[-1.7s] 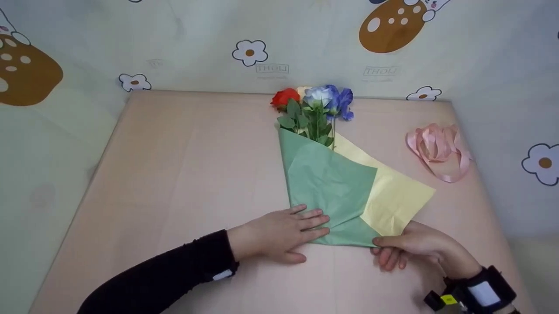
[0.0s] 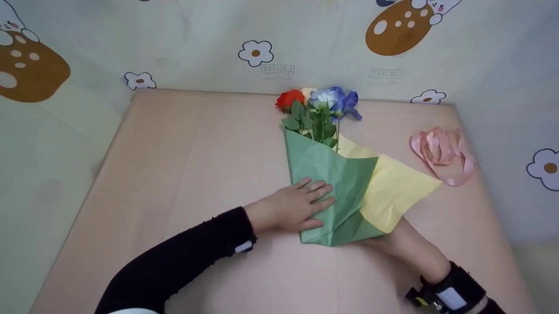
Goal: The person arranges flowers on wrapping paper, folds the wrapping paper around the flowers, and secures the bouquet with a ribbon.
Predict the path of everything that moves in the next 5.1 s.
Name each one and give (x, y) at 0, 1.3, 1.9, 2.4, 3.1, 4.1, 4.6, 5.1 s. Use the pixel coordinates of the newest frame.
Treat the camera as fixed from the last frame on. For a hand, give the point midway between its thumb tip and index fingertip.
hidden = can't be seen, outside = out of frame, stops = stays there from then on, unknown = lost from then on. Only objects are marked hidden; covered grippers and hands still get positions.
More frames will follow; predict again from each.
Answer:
green and yellow wrapping paper: (336, 192) (306, 186) stops
left hand: (325, 213) (259, 177) (257, 186) (262, 174) unknown
right hand: (346, 221) (314, 200) (312, 188) unknown

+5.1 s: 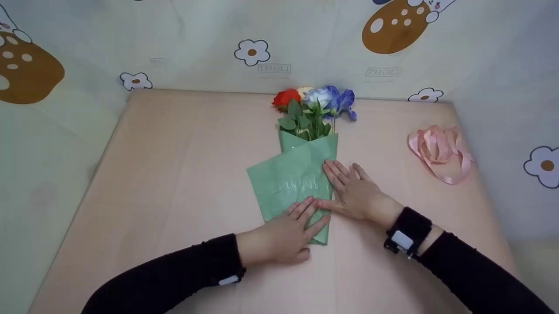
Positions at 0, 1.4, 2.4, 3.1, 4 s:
left hand: (316, 235) (304, 199) (294, 209) (286, 199) (289, 170)
right hand: (318, 186) (313, 178) (300, 208) (299, 209) (303, 217)

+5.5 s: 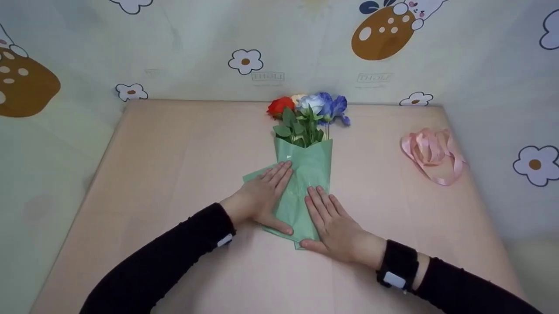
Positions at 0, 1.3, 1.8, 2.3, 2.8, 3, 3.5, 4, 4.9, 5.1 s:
pink satin ribbon: (432, 154) (432, 154) (432, 152) (428, 150) (362, 158) (336, 165) (307, 165) (301, 149) (294, 191) (294, 191)
left hand: (291, 202) (276, 179) (245, 154) (239, 152) (264, 158) (277, 154) (289, 163) (224, 137) (200, 142) (230, 163)
right hand: (300, 222) (342, 176) (403, 152) (400, 160) (351, 146) (322, 154) (311, 165) (353, 146) (365, 149) (338, 171)

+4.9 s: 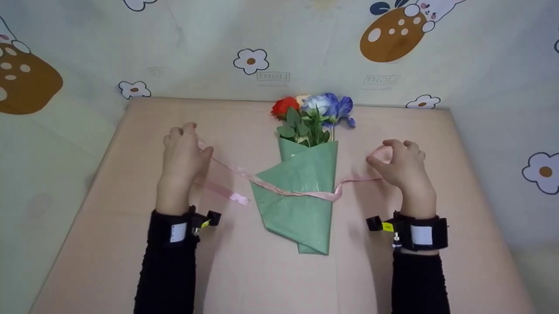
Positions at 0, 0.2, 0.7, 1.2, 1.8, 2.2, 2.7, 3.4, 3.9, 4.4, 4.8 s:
pink satin ribbon: (299, 194) (298, 194) (294, 195) (293, 178) (292, 169) (291, 158) (283, 142) (288, 122) (314, 193) (305, 203) (304, 204)
left hand: (204, 142) (235, 164) (244, 180) (242, 177) (244, 166) (231, 159) (195, 133) (156, 109) (215, 192) (236, 210) (219, 187)
right hand: (371, 153) (343, 174) (318, 197) (325, 186) (328, 176) (338, 168) (352, 167) (407, 147) (415, 191) (360, 199) (376, 204)

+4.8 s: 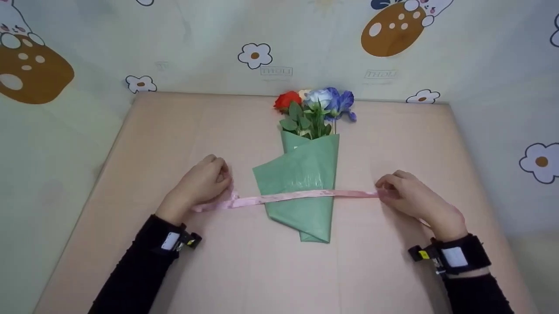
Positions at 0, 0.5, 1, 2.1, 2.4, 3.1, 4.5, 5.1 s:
pink satin ribbon: (306, 194) (308, 194) (308, 194) (306, 191) (308, 206) (307, 239) stops
left hand: (223, 178) (240, 200) (244, 196) (248, 207) (244, 213) (217, 242) (276, 184) (280, 197)
right hand: (375, 195) (387, 194) (379, 203) (358, 194) (369, 211) (388, 244) (337, 180) (321, 183)

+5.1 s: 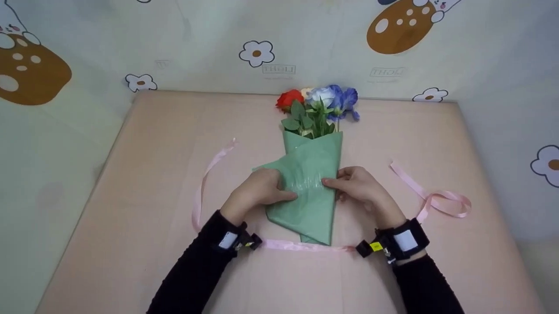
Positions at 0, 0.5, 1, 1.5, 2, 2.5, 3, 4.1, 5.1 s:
green and yellow wrapping paper: (307, 184) (305, 183) (307, 180) (309, 179) (312, 178) (313, 179) (312, 178) (316, 179) (317, 177)
left hand: (283, 199) (284, 195) (282, 173) (286, 171) (295, 173) (298, 170) (302, 179) (302, 196) (302, 193)
right hand: (324, 184) (313, 180) (305, 178) (305, 175) (305, 174) (306, 178) (305, 185) (301, 204) (301, 205)

